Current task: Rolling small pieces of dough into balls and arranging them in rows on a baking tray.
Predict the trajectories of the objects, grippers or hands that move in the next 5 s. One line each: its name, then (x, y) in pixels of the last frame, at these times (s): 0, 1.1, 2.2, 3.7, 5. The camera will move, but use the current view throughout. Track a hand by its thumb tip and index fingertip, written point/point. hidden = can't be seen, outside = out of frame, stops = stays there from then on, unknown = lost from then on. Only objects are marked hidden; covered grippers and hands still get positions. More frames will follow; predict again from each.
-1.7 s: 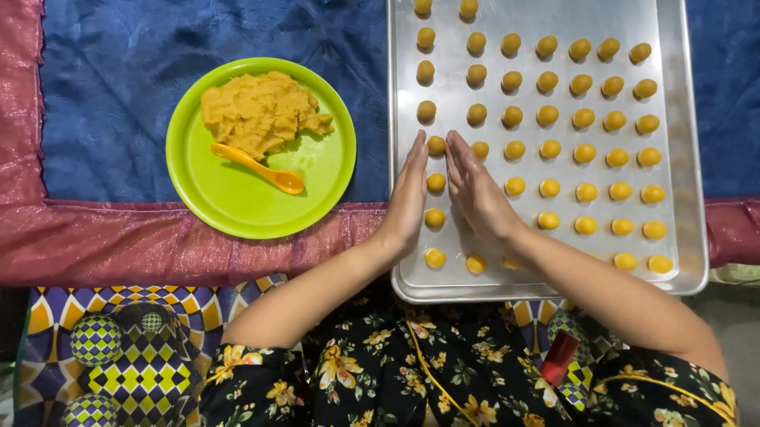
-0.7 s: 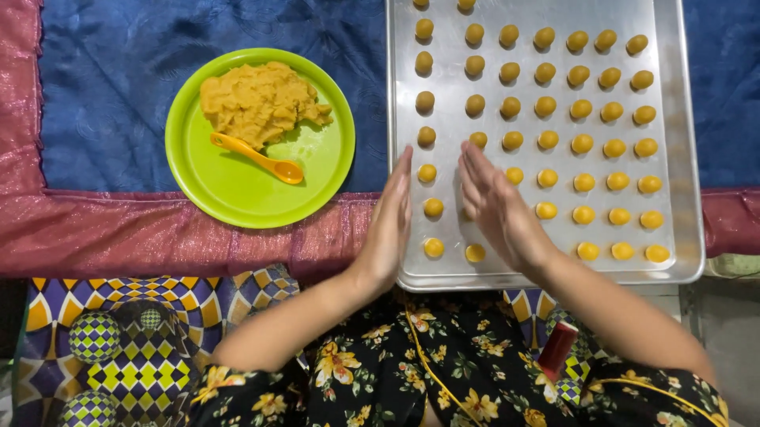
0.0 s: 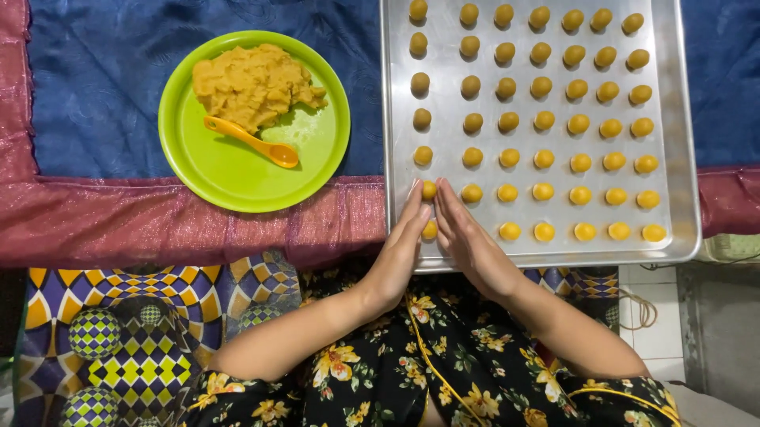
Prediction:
left hand: (426, 207)/(420, 183) outside outside (456, 12)/(460, 22) outside
right hand: (459, 210)/(443, 178) outside outside (488, 28)/(473, 28) outside

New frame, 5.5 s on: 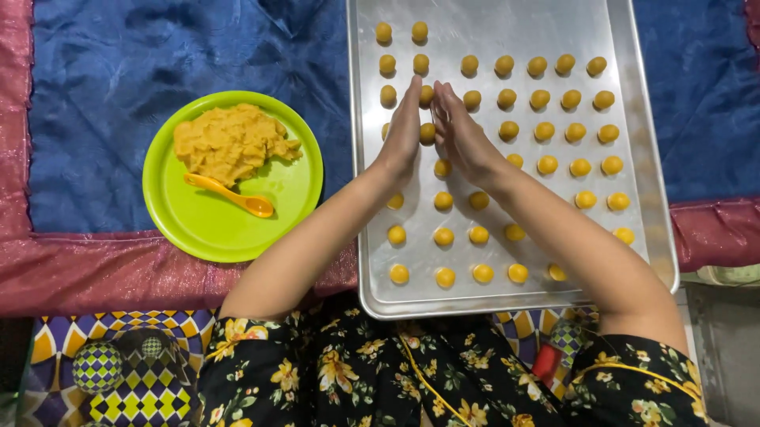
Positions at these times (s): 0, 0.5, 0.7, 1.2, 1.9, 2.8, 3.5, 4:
yellow dough ball: (442, 168) (442, 168) (442, 168) (439, 168) (427, 169) (414, 172) stops
yellow dough ball: (443, 237) (443, 237) (443, 237) (443, 237) (443, 237) (436, 229) (427, 229) (421, 230)
yellow dough ball: (445, 278) (445, 278) (445, 278) (445, 278) (445, 278) (437, 269) (430, 270) (423, 268)
left hand: (417, 84)/(423, 81) (406, 101)/(403, 74) (422, 163)/(424, 149) (435, 172)/(429, 164) (424, 175)/(420, 164) (435, 241)/(425, 219) (423, 238)/(417, 220) (348, 225)/(367, 183)
right hand: (447, 88)/(431, 82) (481, 98)/(460, 78) (489, 149)/(466, 133) (461, 178)/(448, 156) (450, 178)/(439, 155) (469, 250)/(450, 214) (453, 249)/(433, 217) (588, 198)/(529, 156)

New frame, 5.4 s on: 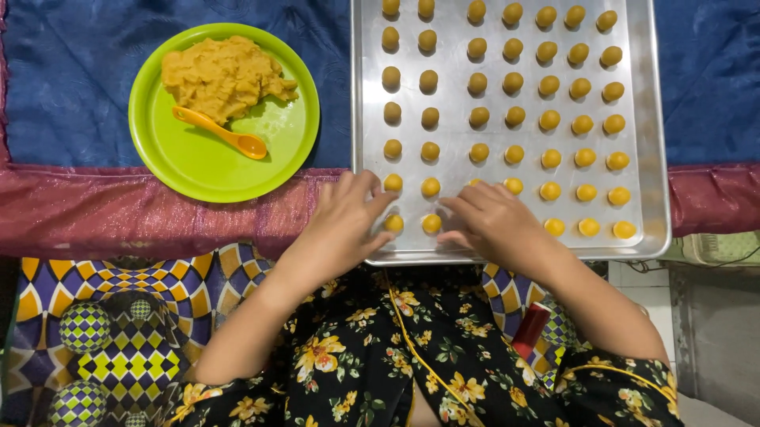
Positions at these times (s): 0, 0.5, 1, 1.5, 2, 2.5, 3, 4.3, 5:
metal baking tray: (509, 87) (510, 82) (516, 75) (515, 77) (530, 48) stops
yellow dough ball: (477, 83) (477, 83) (477, 83) (477, 83) (477, 83) (477, 83) (477, 83) (495, 58) (498, 38)
left hand: (385, 236)/(390, 200) (375, 191)/(392, 160) (367, 175)/(357, 129) (357, 171)/(360, 117) (464, 136)/(461, 112) outside outside/(491, 2) (353, 40)/(390, 11) (362, 46)/(403, 24)
right hand: (443, 231)/(447, 207) (441, 196)/(452, 170) (466, 243)/(474, 218) (476, 250)/(483, 254) (581, 145)/(534, 106) outside outside (490, 88)/(493, 74) (486, 102)/(498, 61)

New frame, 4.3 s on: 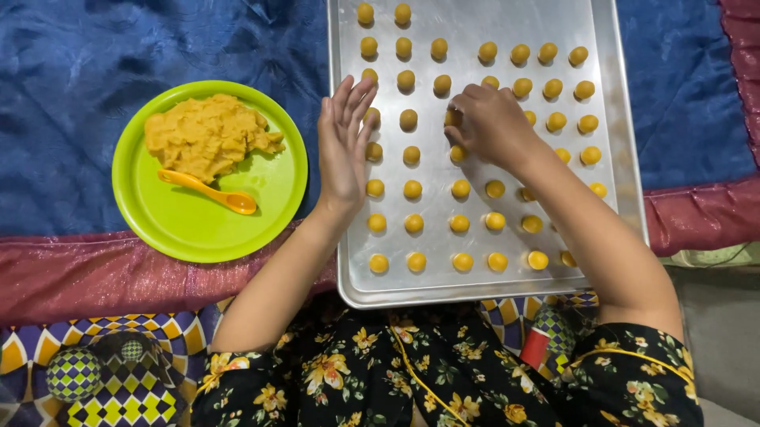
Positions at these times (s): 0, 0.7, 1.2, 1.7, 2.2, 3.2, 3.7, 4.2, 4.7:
yellow dough ball: (458, 154) (458, 154) (455, 150) (443, 140) stops
yellow dough ball: (461, 189) (461, 189) (461, 189) (461, 189) (458, 180) (440, 171) stops
yellow dough ball: (463, 262) (463, 262) (463, 262) (463, 262) (463, 262) (463, 262) (455, 241) (444, 242) (442, 239)
left hand: (324, 106)/(356, 75) (333, 110)/(369, 85) (333, 110)/(369, 88) (357, 122)/(386, 99) (452, 184)/(440, 174) (422, 187)/(423, 165) (325, 200)/(345, 147) (367, 211)/(368, 154) (338, 233)/(335, 178)
right hand: (457, 129)/(458, 117) (455, 144)/(461, 106) (452, 165)/(445, 118) (485, 144)/(487, 95) (490, 188)/(471, 166) (470, 207)/(462, 163) (457, 248)/(459, 233) (451, 253)/(448, 230) (495, 269)/(491, 268)

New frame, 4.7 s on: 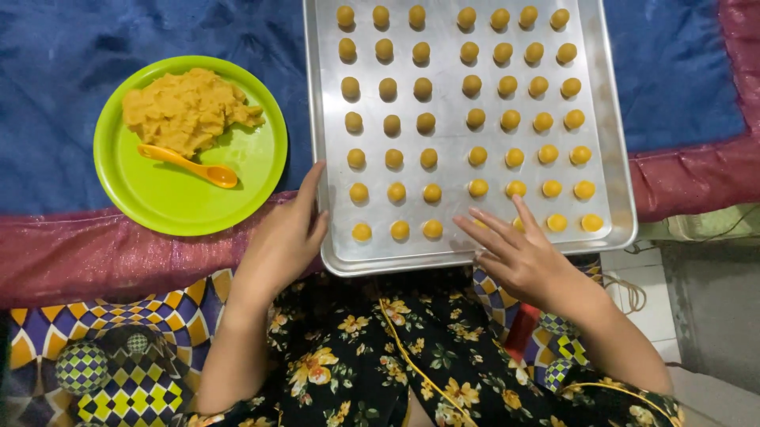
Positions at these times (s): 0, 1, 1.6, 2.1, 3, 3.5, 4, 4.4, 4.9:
left hand: (321, 222)/(318, 164) (484, 12)/(494, 30) (463, 0)/(478, 26) (484, 49)/(468, 42) (475, 70)/(462, 72) (473, 142)/(460, 136) (466, 151)/(458, 144) (450, 144)/(450, 131) (334, 151)/(371, 103)
right hand: (484, 258)/(481, 257) outside/(475, 27) outside/(476, 31) (540, 28)/(511, 34) (503, 69)/(481, 70) (519, 148)/(497, 131) (494, 161)/(474, 141) (499, 169)/(488, 126) (476, 235)/(472, 215)

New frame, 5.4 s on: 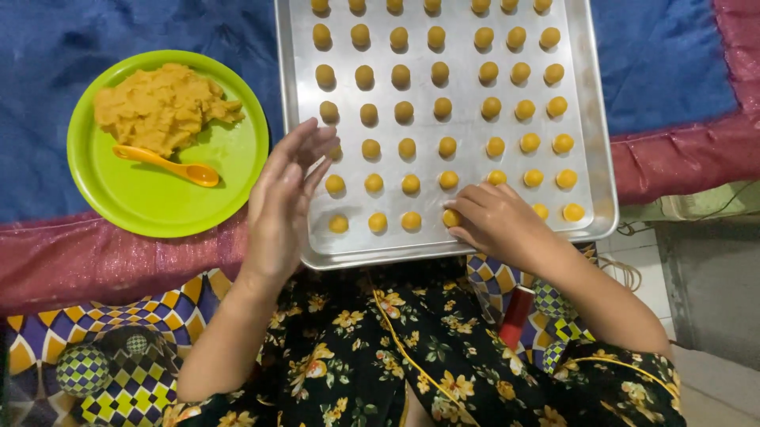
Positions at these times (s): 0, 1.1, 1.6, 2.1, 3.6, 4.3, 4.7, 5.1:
metal baking tray: (439, 72) (439, 72) (431, 54) stops
yellow dough ball: (451, 217) (428, 221) (428, 221) (428, 221) (428, 221) hidden hidden hidden
left hand: (302, 175)/(316, 123) (313, 193)/(291, 139) outside outside (473, 43)/(476, 55) (474, 136)/(462, 134) (467, 142)/(464, 137) (436, 130)/(447, 110)
right hand: (455, 231)/(450, 206) (491, 247)/(485, 241) outside (499, 1)/(480, 13) (501, 63)/(482, 67) (512, 150)/(492, 131) (489, 157)/(477, 133) (485, 208)/(482, 156)

